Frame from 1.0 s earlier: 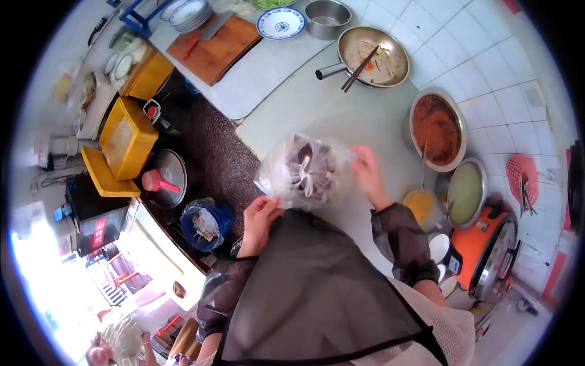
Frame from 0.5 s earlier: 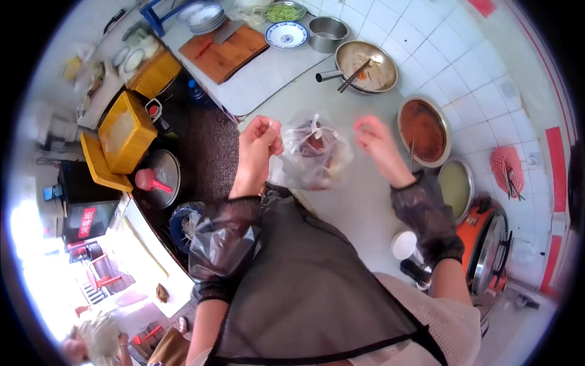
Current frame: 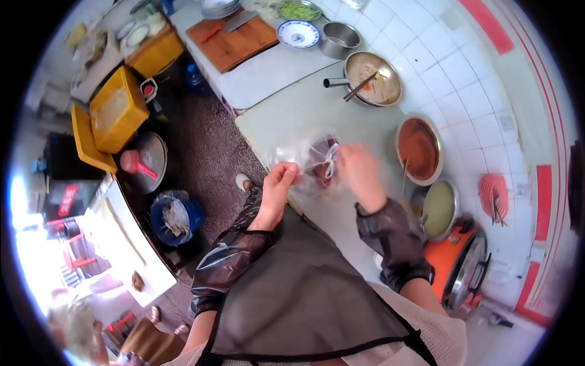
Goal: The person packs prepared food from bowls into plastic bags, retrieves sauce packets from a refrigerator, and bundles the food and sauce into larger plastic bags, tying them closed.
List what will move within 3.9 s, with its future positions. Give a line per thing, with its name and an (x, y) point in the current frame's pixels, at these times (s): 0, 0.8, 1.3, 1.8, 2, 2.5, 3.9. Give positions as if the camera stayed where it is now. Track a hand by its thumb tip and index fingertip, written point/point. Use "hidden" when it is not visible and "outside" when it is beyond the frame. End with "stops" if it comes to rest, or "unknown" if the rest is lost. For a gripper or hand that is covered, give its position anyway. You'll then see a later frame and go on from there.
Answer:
clear plastic bag of food and dark sauce: (316, 167) (307, 149) (306, 134) (319, 140) (323, 142) (326, 139) (108, 303)
left hand: (290, 165)/(295, 168) (295, 177)/(298, 174) (311, 136)/(307, 116) (305, 135)/(305, 134) (314, 140)/(320, 139) (320, 131)/(325, 136) (109, 316)/(113, 308)
right hand: (339, 160)/(344, 155) (328, 127)/(334, 135) (337, 144)/(345, 135) (337, 156)/(348, 150) (357, 160)/(364, 160) (363, 161)/(361, 161) (93, 283)/(92, 276)

